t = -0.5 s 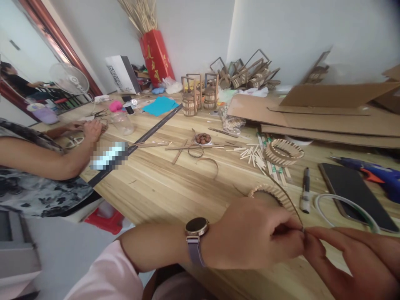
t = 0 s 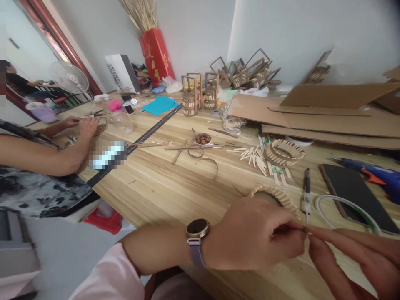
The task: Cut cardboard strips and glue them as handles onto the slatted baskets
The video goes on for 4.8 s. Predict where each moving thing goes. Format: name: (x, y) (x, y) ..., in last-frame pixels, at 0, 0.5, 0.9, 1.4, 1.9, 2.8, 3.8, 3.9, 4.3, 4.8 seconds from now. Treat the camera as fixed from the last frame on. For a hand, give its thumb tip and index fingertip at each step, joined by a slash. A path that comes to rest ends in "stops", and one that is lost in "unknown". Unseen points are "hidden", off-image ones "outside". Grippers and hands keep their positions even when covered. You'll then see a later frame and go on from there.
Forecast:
long brown cardboard strip: (306, 213) (303, 213) (297, 215) (295, 214) (303, 222) (309, 233) (268, 196) (264, 194) (254, 187) (254, 193)
left hand: (299, 235)/(299, 244) (296, 232)/(306, 237) (289, 230)/(302, 241) (288, 233)/(299, 244) (287, 235)/(297, 246) (284, 238)/(288, 251) (290, 226)/(289, 232) (283, 224)/(283, 233) (274, 219)/(276, 226) (276, 223)/(273, 232)

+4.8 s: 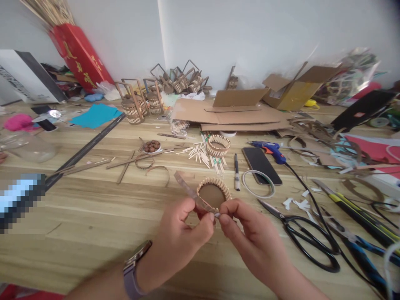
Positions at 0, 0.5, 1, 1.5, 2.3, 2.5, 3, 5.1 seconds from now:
long brown cardboard strip: (191, 192) (184, 190) (189, 202) (186, 197) (187, 197) (187, 197) (190, 197) (364, 291)
left hand: (209, 214)/(209, 222) (207, 211)/(211, 219) (208, 217)/(216, 222) (208, 216)/(213, 223) (209, 218)/(214, 225) (209, 217)/(214, 224) (211, 220)/(216, 228) (230, 225)/(229, 227)
right hand: (221, 211)/(221, 224) (224, 211)/(220, 215) (225, 211)/(221, 217) (225, 212)/(221, 217) (226, 211)/(221, 218) stops

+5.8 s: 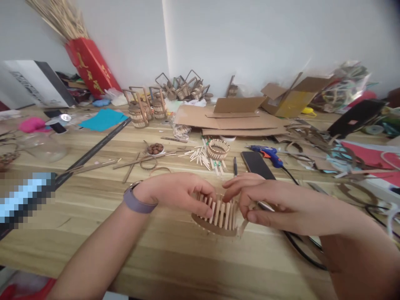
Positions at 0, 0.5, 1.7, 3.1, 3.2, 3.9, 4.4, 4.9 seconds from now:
round slatted basket with cardboard base: (216, 213) (222, 195) (219, 194) (218, 192) (219, 190) (220, 183) (224, 187) (223, 189)
long brown cardboard strip: (245, 223) (268, 205) (280, 209) (284, 215) (288, 217) (251, 179) (254, 187) (304, 239)
left hand: (216, 218)/(213, 217) (223, 194)/(218, 198) (225, 179)/(216, 192) (226, 185)/(218, 193) (225, 186)/(218, 194) (222, 181)/(216, 191) (230, 188)/(224, 199) (225, 192)/(223, 195)
right hand: (245, 218)/(244, 226) (230, 186)/(237, 194) (226, 179)/(231, 191) (227, 180)/(232, 190) (229, 180)/(233, 190) (239, 190)/(233, 167) (232, 187)/(233, 193) (234, 186)/(233, 195)

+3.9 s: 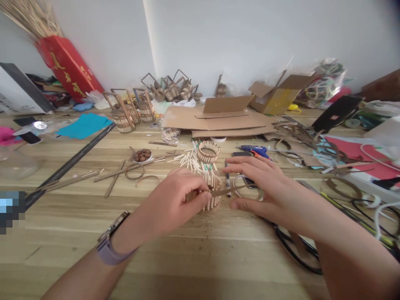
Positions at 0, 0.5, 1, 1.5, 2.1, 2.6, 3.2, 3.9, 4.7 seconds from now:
round slatted basket with cardboard base: (209, 193) (213, 199) (213, 201) (211, 194) (213, 196) (211, 191) (213, 192) (206, 184) (208, 187)
long brown cardboard strip: (241, 188) (244, 198) (301, 260) (293, 239) (298, 253) (285, 241) (286, 251) (279, 242) (297, 259)
left hand: (210, 193)/(204, 205) (218, 201)/(212, 214) (214, 205)/(212, 209) (211, 198)/(206, 210) (217, 212)/(216, 213) (218, 201)/(210, 217) (212, 204)/(209, 219) (210, 195)/(207, 208) (211, 200)/(204, 213)
right hand: (229, 200)/(222, 174) (221, 199)/(223, 204) (223, 198)/(223, 207) (226, 196)/(223, 195) (227, 205)/(229, 211) (233, 204)/(232, 196) (231, 196)/(228, 202) (226, 196)/(222, 187) (228, 189)/(223, 198)

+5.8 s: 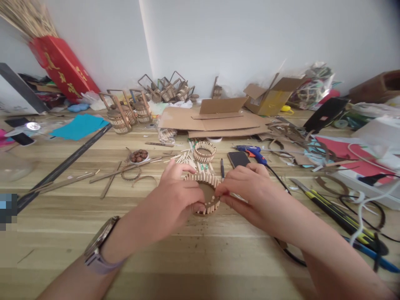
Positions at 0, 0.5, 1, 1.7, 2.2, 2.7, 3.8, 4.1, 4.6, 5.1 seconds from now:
long brown cardboard strip: (241, 198) (214, 202) (212, 199) (217, 197) (212, 199) (214, 200) (211, 202) (213, 199) (227, 200) (213, 217)
left hand: (201, 200)/(201, 216) (212, 207)/(205, 201) (214, 200)/(217, 204) (209, 200)/(203, 212) (206, 197)/(199, 207) (216, 202)/(208, 214) (218, 210)/(217, 206) (214, 203)/(213, 213) (212, 211)/(212, 218) (216, 215)/(217, 221)
right hand: (222, 191)/(219, 202) (221, 193)/(219, 203) (218, 197)/(211, 195) (232, 187)/(221, 189) (229, 185)/(223, 197) (224, 192)/(217, 197) (226, 189)/(219, 201) (222, 192)/(211, 196) (225, 196)/(219, 198) (220, 204)/(219, 218)

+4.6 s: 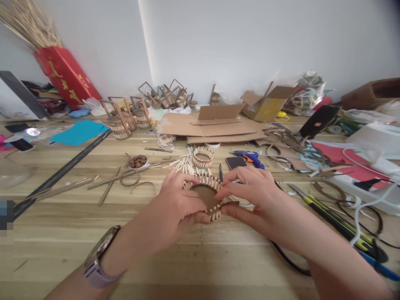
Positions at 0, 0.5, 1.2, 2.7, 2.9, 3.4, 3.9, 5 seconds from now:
round slatted basket with cardboard base: (205, 197) (206, 205) (206, 202) (194, 182) (193, 182) (196, 183) (195, 179) (194, 200)
long brown cardboard strip: (224, 206) (211, 224) (212, 222) (206, 195) (205, 194) (207, 194) (204, 197) (194, 213)
left hand: (210, 217)/(210, 225) (214, 222)/(215, 228) (211, 213)/(212, 228) (204, 195)/(203, 204) (203, 193)/(204, 202) (205, 195)/(207, 199) (198, 194)/(204, 205) (150, 182)/(154, 188)
right hand: (223, 203)/(217, 204) (218, 211)/(217, 225) (215, 210)/(223, 223) (216, 191)/(215, 199) (218, 195)/(215, 200) (215, 189)/(214, 196) (213, 191)/(207, 195) (205, 213)/(200, 209)

